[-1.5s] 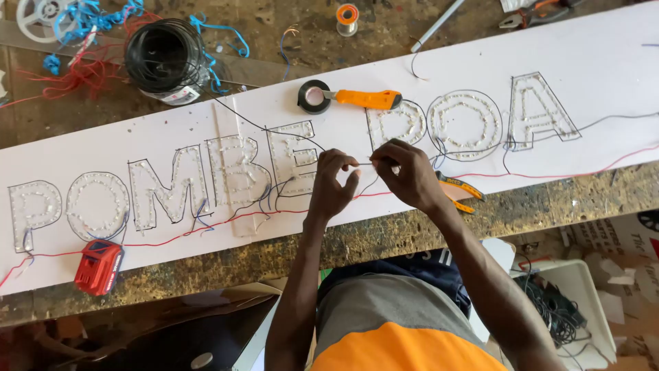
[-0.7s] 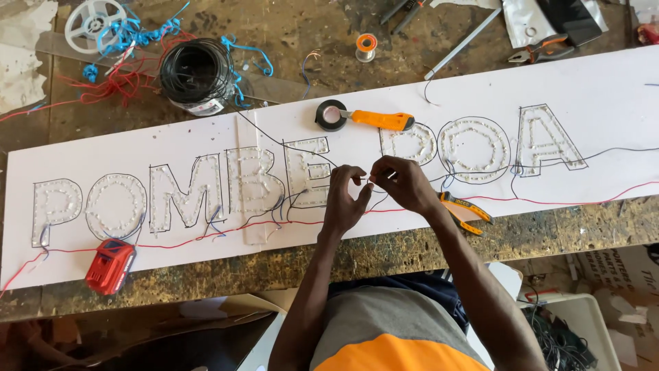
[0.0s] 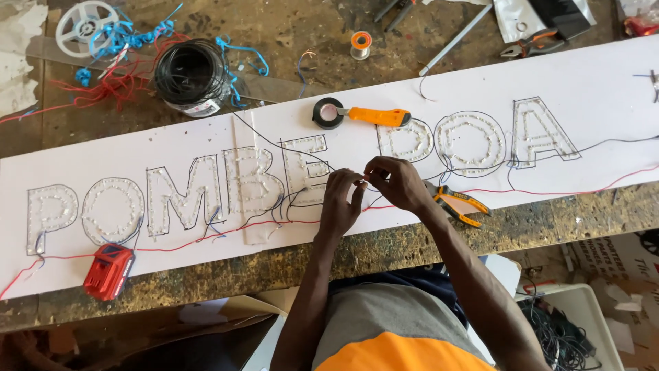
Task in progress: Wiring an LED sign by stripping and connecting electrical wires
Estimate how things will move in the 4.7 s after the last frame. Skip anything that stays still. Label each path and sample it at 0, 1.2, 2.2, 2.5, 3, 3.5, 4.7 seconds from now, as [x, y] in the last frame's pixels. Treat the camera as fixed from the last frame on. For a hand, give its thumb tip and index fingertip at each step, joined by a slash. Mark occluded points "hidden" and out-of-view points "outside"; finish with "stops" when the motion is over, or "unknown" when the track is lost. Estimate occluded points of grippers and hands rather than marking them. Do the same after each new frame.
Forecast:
right hand: [369, 178]/[366, 173] [372, 182]/[369, 171] [369, 187]/[366, 191] [370, 177]/[371, 179] [370, 187]/[365, 173] [373, 192]/[366, 192] [363, 179]/[365, 183]

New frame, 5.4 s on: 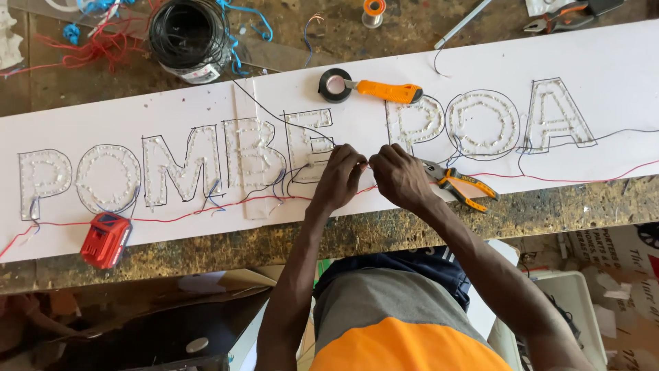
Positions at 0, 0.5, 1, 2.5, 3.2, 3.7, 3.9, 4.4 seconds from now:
right hand: [373, 165]/[376, 168] [374, 167]/[374, 162] [377, 160]/[373, 155] [377, 158]/[380, 170] [377, 160]/[378, 163] [375, 160]/[372, 163] [372, 162]/[371, 162] [372, 156]/[377, 157]

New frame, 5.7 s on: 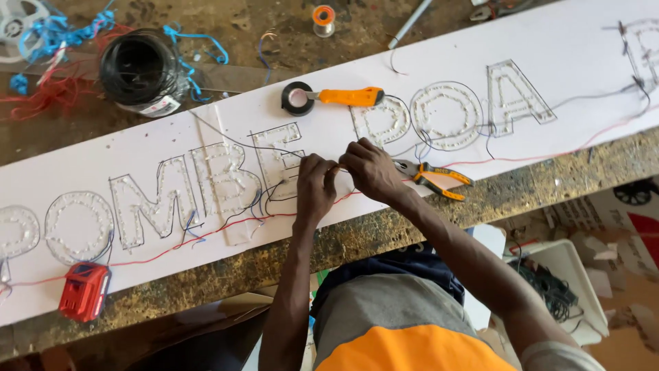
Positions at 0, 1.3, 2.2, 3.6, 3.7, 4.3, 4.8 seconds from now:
orange and black pliers: [429, 175] [421, 179] [339, 168] [323, 192] [326, 191] [329, 182] [335, 191]
long black wire: [307, 158] [312, 159] [301, 146] [236, 201] [233, 198] [230, 193] [284, 152]
left hand: [337, 167]/[336, 169] [343, 169]/[343, 172] [300, 166]/[303, 155] [223, 200]/[222, 194] [222, 199]/[219, 193] [226, 199]/[219, 192] [271, 203]/[267, 188]
right hand: [341, 163]/[345, 167] [426, 198]/[425, 168] [329, 184]/[327, 163] [316, 214]/[313, 184] [322, 213]/[317, 186] [328, 196]/[325, 175] [324, 206]/[325, 189]

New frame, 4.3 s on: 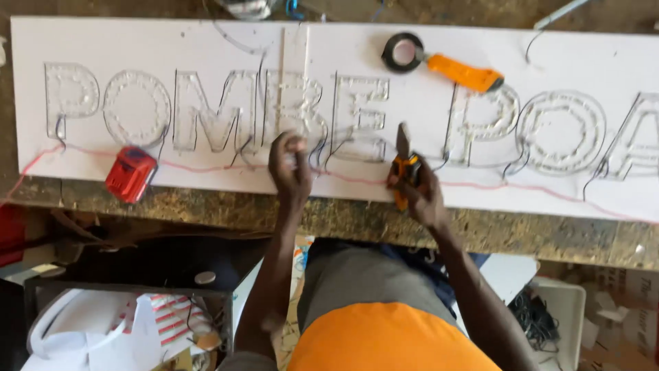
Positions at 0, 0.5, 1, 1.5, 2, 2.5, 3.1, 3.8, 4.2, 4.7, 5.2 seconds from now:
orange and black pliers: [404, 165] [408, 179] [408, 179] [410, 177] [411, 176] [376, 196] [349, 205] [324, 209] [313, 201] [317, 198] [317, 182]
long black wire: [306, 142] [373, 118] [373, 118] [373, 118] [332, 111] [308, 160] [299, 159] [293, 162] [291, 168] [290, 171] [294, 157]
left hand: [300, 146]/[295, 137] [336, 163]/[338, 147] [342, 169]/[354, 160] [270, 118]/[285, 122] [326, 117]/[330, 113] [298, 154]/[300, 151] [286, 160]/[295, 159] [280, 161]/[294, 160] [284, 167]/[294, 170] [276, 170]/[296, 168] [278, 147]/[291, 148]
right hand: [398, 180]/[402, 157] [393, 189]/[400, 173] [392, 190]/[397, 171] [393, 187]/[399, 168] [393, 187]/[399, 165] [366, 211]/[364, 185] [339, 221]/[338, 195] [317, 227]/[313, 198] [299, 214]/[301, 185] [299, 206]/[305, 181] [307, 201]/[307, 174]

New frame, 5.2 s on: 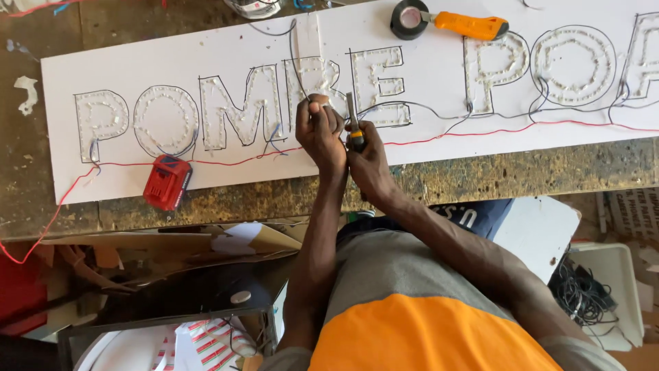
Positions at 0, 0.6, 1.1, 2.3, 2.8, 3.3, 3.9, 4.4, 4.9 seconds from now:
orange and black pliers: [355, 136] [357, 147] [432, 118] [451, 83] stops
long black wire: [329, 111] [335, 117] [338, 112] [335, 123] [333, 84] [345, 94] [334, 104] [332, 123] [336, 127]
short blue lead wire: [369, 110] [369, 110] [369, 110] [362, 120] [357, 121] [360, 122] [372, 118] [380, 128] [350, 121]
left hand: [315, 101]/[327, 101] [343, 120]/[343, 117] [328, 107]/[328, 108] [332, 121]/[330, 118] [323, 123]/[342, 105] [335, 103]/[347, 95] [338, 108]/[337, 104] [340, 124]/[336, 123] [339, 135]/[340, 121]
right hand: [348, 157]/[344, 130] [342, 165]/[339, 134] [426, 137]/[417, 114] [361, 150]/[354, 145] [362, 142]/[359, 141] [353, 149]/[353, 149] [392, 135]/[390, 132] [399, 152]/[393, 155] [357, 122]/[357, 128]

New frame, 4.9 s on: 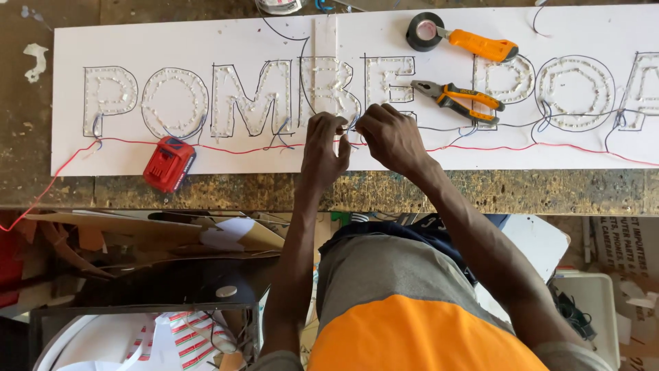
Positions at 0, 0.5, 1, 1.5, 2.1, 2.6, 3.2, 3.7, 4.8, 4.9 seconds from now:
left hand: [345, 138]/[347, 124] [351, 133]/[346, 123] [355, 128]/[351, 125] [350, 127]/[350, 126] [354, 127]/[351, 128] [351, 127]/[350, 129] [351, 128]/[348, 133] [353, 132]/[349, 136] [350, 125]/[352, 124] [347, 122]/[351, 119]
right hand: [364, 126]/[363, 132] [353, 119]/[355, 123] [362, 116]/[358, 118] [360, 119]/[357, 120] [359, 120]/[360, 121] [360, 128]/[355, 117] [361, 131]/[353, 121] [353, 129]/[357, 131] [355, 128]/[352, 126] [354, 128]/[352, 125]

